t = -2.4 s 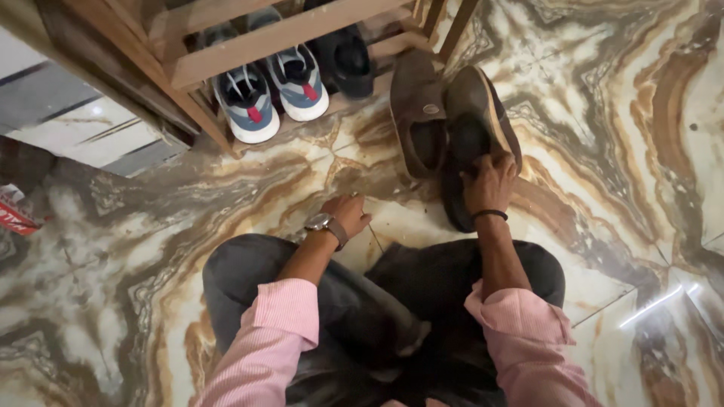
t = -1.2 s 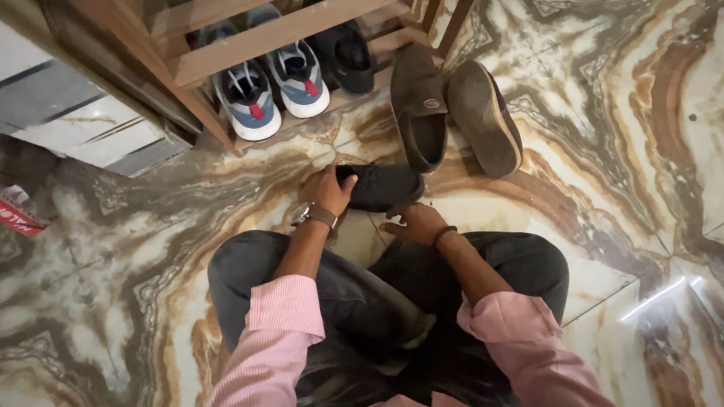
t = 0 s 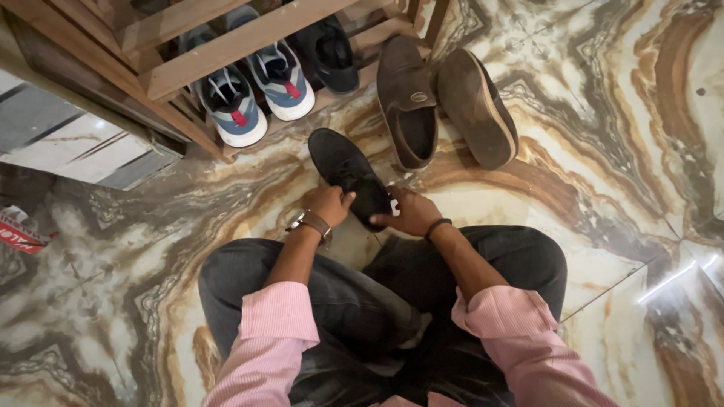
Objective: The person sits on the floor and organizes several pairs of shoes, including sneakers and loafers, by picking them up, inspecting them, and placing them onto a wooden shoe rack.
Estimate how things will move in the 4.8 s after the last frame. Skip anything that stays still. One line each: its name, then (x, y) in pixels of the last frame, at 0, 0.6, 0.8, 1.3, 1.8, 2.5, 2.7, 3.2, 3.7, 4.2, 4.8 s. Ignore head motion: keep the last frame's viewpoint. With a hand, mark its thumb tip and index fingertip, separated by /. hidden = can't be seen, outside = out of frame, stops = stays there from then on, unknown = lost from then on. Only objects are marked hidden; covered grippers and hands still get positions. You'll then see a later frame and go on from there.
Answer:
black lace-up shoe: (351, 176) (355, 170) (355, 168) (354, 166) (353, 172) (349, 164) (348, 159) (353, 160) (363, 162) stops
brown suede loafer: (407, 102) (407, 102) (407, 102) (407, 102) (407, 102) (407, 102) (407, 102) (406, 114) (420, 120) stops
left hand: (354, 195)/(340, 201) (358, 200)/(348, 194) (349, 199)/(350, 189) (353, 204)/(350, 194) (355, 204)/(345, 193) (343, 204)/(340, 175) (346, 205)/(333, 168) (345, 209)/(333, 168) (355, 210)/(352, 171) stops
right hand: (375, 220)/(388, 194) (392, 206)/(401, 171) (389, 205)/(403, 174) (388, 201)/(401, 185) (399, 196)/(404, 166) (388, 200)/(397, 176) (379, 219)/(378, 196) (406, 181)/(421, 170) (417, 174)/(432, 162) (387, 203)/(389, 193) (390, 207)/(394, 195)

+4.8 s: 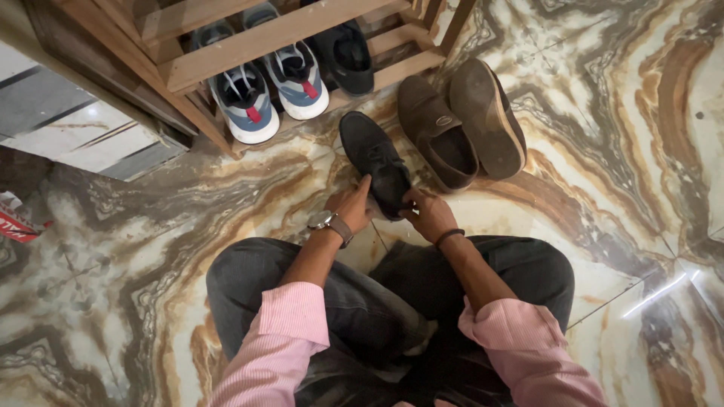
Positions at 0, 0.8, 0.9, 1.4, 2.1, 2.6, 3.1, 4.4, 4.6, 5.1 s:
black lace-up shoe: (376, 163) (364, 169) (361, 170) (363, 169) (368, 168) (368, 167) (368, 167) (408, 132) (421, 72) (399, 26)
left hand: (371, 213)/(367, 173) (359, 194)/(349, 155) (357, 194)/(347, 148) (347, 201)/(357, 167) (365, 206)/(361, 158) (363, 209)/(363, 169) (367, 207)/(363, 173) (370, 195)/(358, 170) (371, 198)/(360, 177) (377, 200)/(364, 175)
right hand: (403, 213)/(407, 201) (414, 202)/(415, 199) (414, 198)/(416, 197) (414, 198)/(415, 195) (404, 207)/(415, 180) (404, 206)/(416, 179) (400, 208)/(414, 177) (429, 198)/(444, 199) (437, 143)/(456, 139) (411, 63)/(427, 54)

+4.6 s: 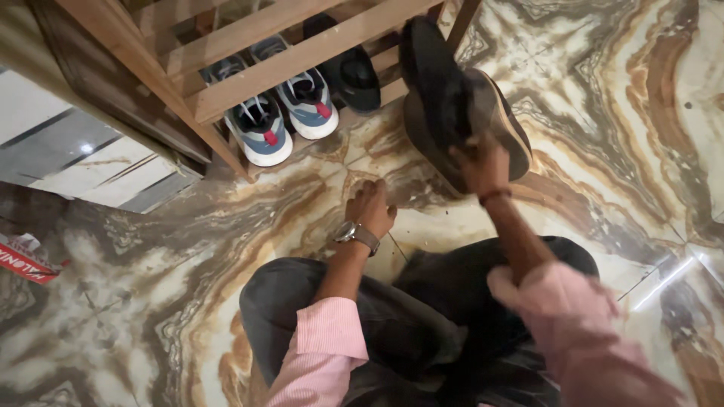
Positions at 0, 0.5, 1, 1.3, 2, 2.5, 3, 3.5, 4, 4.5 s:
black lace-up shoe: (437, 85) (405, 43) (399, 51) stops
brown suede loafer: (428, 144) (428, 144) (428, 144) (428, 144) (399, 175) (379, 182) stops
brown suede loafer: (501, 122) (501, 122) (501, 122) (501, 122) (501, 122) (501, 122) (501, 122) (488, 123) (468, 123) (464, 138)
left hand: (394, 209)/(381, 189) (399, 210)/(384, 187) (399, 210)/(384, 188) (387, 215)/(379, 190) (396, 233)/(369, 193) (410, 240)/(361, 187) (407, 236)/(366, 187) stops
right hand: (453, 150)/(471, 146) (418, 77)/(432, 68) (431, 116)/(439, 103) (475, 193)/(492, 170) (428, 235)/(423, 224) (416, 232)/(412, 200) (531, 139)/(536, 130) (522, 159)/(529, 154) (477, 172)/(493, 157) (466, 188)/(475, 173)

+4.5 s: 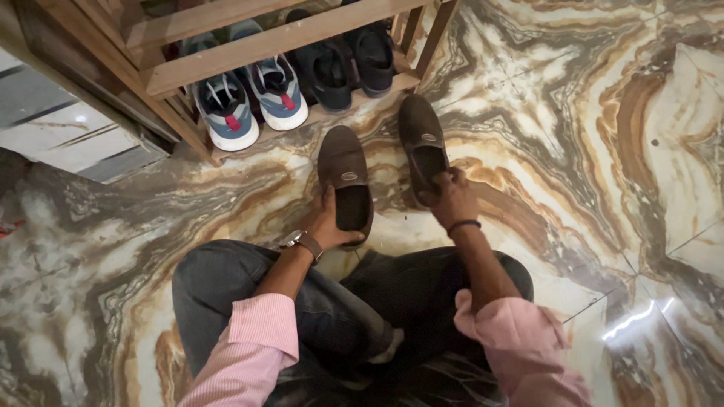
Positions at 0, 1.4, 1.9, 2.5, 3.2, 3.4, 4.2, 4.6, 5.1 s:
brown suede loafer: (345, 184) (361, 181) (363, 178) (363, 175) (366, 179) (364, 178) (364, 178) (356, 181) (351, 178)
left hand: (362, 240)/(328, 182) (349, 229)/(338, 201) (364, 237)/(344, 200) (370, 234)/(352, 200) (344, 224)/(334, 196) (342, 223)/(331, 197) (361, 229)/(350, 202) (367, 239)/(335, 186) (366, 234)/(341, 189)
right hand: (422, 197)/(433, 183) (370, 232)/(382, 187) (378, 223)/(386, 203) (374, 226)/(377, 212) (377, 210)/(379, 196) (376, 209)/(379, 197) (375, 213)/(386, 199) (379, 223)/(375, 205) (383, 209)/(382, 200)

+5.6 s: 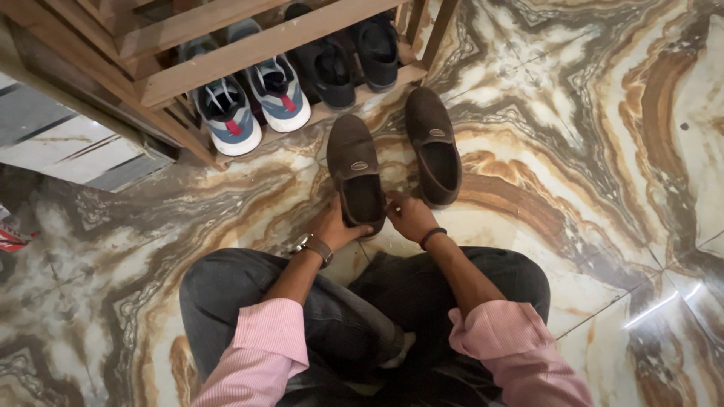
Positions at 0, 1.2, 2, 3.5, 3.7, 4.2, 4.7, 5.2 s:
brown suede loafer: (355, 174) (364, 173) (351, 182) (362, 183) (362, 183) (376, 190) (352, 179) (358, 162)
brown suede loafer: (433, 146) (433, 146) (433, 146) (438, 143) (440, 143) (440, 142) (438, 123) (438, 123)
left hand: (370, 231)/(341, 186) (362, 227)/(350, 202) (344, 218)/(323, 173) (351, 202)/(325, 173) (351, 210)/(326, 177) (370, 231)/(354, 212) (362, 225)/(360, 218) (339, 192)/(323, 175)
right hand: (389, 208)/(387, 194) (389, 219)/(402, 183) (401, 200)/(420, 162) (384, 208)/(388, 196) (410, 181)/(433, 169) (409, 189)/(416, 176) (370, 219)/(372, 211) (382, 210)/(393, 186)

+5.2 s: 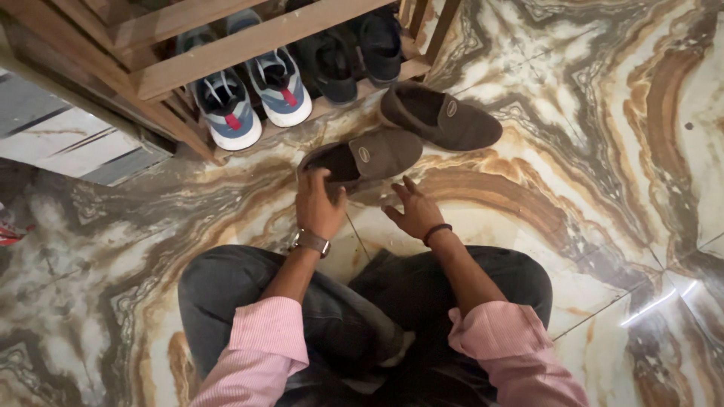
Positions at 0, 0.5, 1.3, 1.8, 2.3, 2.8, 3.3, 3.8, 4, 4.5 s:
brown suede loafer: (361, 159) (361, 160) (354, 177) (358, 160) (363, 167) (362, 171) (346, 183) (312, 139) (221, 39) outside
left hand: (341, 190)/(325, 172) (339, 189)/(300, 159) (370, 219)/(346, 231) (373, 224)/(338, 187) (360, 220)/(330, 212) (359, 228)/(341, 228) (353, 218)/(339, 222) (316, 202)/(292, 212) (265, 120)/(244, 132) (195, 26)/(174, 43)
right hand: (384, 209)/(395, 184) (380, 218)/(387, 198) (377, 243)/(382, 196) (372, 236)/(374, 202) (375, 229)/(375, 199) (383, 224)/(387, 209) (390, 219)/(393, 209) (390, 215)/(392, 205) (392, 216)/(393, 205) (396, 217)/(399, 208)

